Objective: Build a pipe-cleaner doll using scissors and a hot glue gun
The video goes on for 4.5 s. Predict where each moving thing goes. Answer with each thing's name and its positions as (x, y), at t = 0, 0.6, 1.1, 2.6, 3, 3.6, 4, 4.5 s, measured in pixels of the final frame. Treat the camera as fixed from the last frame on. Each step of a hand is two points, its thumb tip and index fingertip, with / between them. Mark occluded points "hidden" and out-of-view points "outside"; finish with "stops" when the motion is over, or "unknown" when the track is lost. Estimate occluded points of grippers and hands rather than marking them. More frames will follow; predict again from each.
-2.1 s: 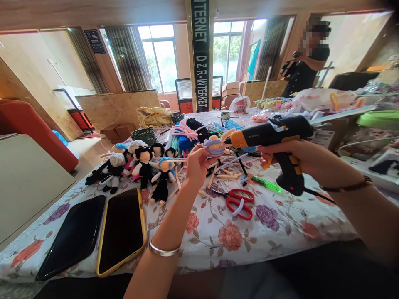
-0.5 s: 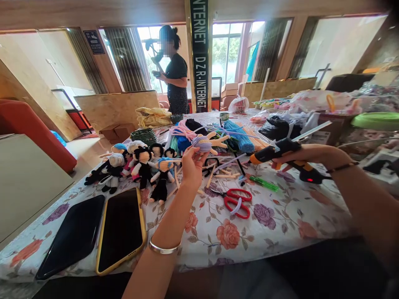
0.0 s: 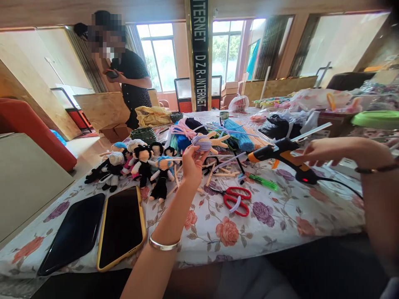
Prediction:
pipe-cleaner doll with lavender hair: (206, 143) (207, 143) (215, 145) (217, 147) (219, 146) (220, 146) (223, 148) (224, 148)
short lavender pipe-cleaner piece: (236, 204) (236, 204) (222, 165) (220, 143) (221, 142) (221, 142) hidden hidden
left hand: (198, 148)/(197, 146) (200, 148)/(198, 146) (206, 151)/(203, 147) (216, 147)/(211, 145) (218, 146)/(214, 141) (221, 148)/(218, 139) (224, 149)/(221, 140) (226, 151)/(223, 140)

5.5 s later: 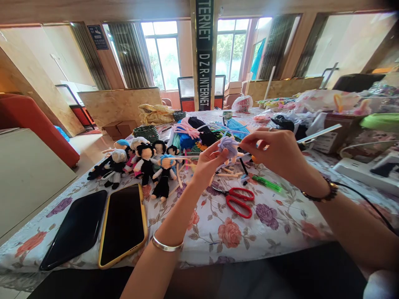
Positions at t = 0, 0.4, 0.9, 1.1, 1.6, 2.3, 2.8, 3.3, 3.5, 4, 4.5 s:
left hand: (230, 150)/(228, 140) (232, 152)/(231, 140) (233, 152)/(231, 140) (232, 150)/(229, 138) (223, 145)/(222, 138) (235, 154)/(227, 139) (233, 155)/(222, 137) (232, 154)/(222, 137) (227, 150)/(222, 136) (229, 149)/(223, 137) (224, 147)/(222, 136)
right hand: (241, 143)/(242, 149) (241, 145)/(242, 151) (239, 145)/(240, 150) (240, 142)/(241, 145) (241, 151)/(239, 129) (242, 141)/(237, 137) (238, 152)/(236, 150) (239, 149)/(239, 146) stops

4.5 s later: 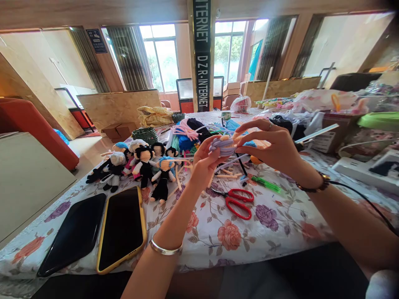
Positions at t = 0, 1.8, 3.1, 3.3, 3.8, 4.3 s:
pipe-cleaner doll with lavender hair: (226, 146) (228, 153) (224, 154) stops

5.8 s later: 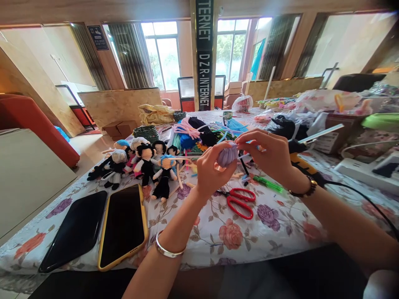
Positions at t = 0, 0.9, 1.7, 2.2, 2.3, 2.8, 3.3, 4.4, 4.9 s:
pipe-cleaner doll with lavender hair: (228, 155) (225, 155) (222, 155) (221, 154) (221, 154) (221, 153) (227, 152) (229, 151) (227, 146)
left hand: (235, 161)/(233, 148) (234, 160)/(231, 146) (231, 159)/(228, 147) (231, 158)/(226, 146) (231, 157)/(225, 145) (226, 147)/(216, 141) (233, 151)/(222, 141) (222, 143)/(220, 141) (228, 149)/(225, 141)
right hand: (238, 145)/(236, 146) (239, 158)/(230, 158) (233, 159)/(223, 153) (234, 158)/(223, 152) (235, 157)/(224, 151) (225, 161)/(223, 136) (228, 161)/(227, 139) (229, 158)/(226, 139) (234, 146)/(232, 145)

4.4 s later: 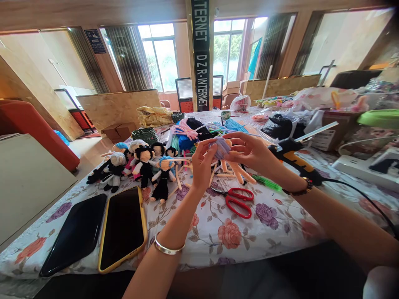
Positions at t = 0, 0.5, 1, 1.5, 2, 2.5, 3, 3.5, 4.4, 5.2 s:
pipe-cleaner doll with lavender hair: (226, 152) (223, 147) (224, 144) (224, 145) (225, 146) (227, 148) (222, 144) (219, 145) (220, 149) (225, 150)
left hand: (218, 144)/(216, 142) (224, 150)/(221, 142) (226, 157)/(225, 146) (226, 158)/(227, 149) (227, 158)/(228, 150) (229, 159)/(229, 154) (223, 157)/(220, 147) (215, 145)/(210, 147) (215, 144)/(210, 148) (222, 148)/(212, 151)
right hand: (226, 158)/(222, 139) (230, 147)/(228, 146) (234, 146)/(231, 146) (237, 146)/(231, 150) (237, 146)/(233, 146) (241, 147)/(235, 151) (236, 145)/(235, 143) (228, 149)/(227, 149) (232, 152)/(224, 153) (230, 155)/(231, 132)

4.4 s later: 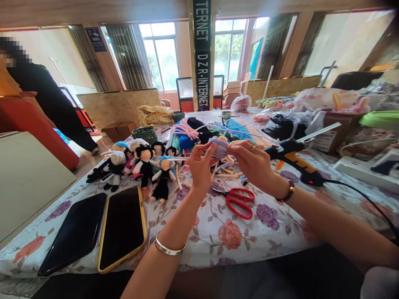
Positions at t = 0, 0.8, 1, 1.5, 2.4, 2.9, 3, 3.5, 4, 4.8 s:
pipe-cleaner doll with lavender hair: (221, 149) (226, 150) (227, 151) (226, 150) (224, 150) (223, 149) (222, 148) (194, 141) (194, 140) (201, 140)
left hand: (217, 144)/(211, 148) (223, 148)/(213, 151) (224, 149)/(215, 152) (221, 147)/(212, 151) (221, 147)/(213, 149) (221, 145)/(212, 149) (218, 144)/(209, 146) (189, 139)/(181, 140) (192, 139)/(182, 138) (201, 140)/(191, 137)
right hand: (234, 152)/(225, 153) (231, 155)/(232, 132) (233, 156)/(230, 135) (232, 155)/(230, 139) (229, 155)/(229, 137) (229, 154)/(228, 136) (231, 151)/(229, 136) (236, 156)/(234, 157) (232, 163)/(228, 165) (235, 154)/(230, 157)

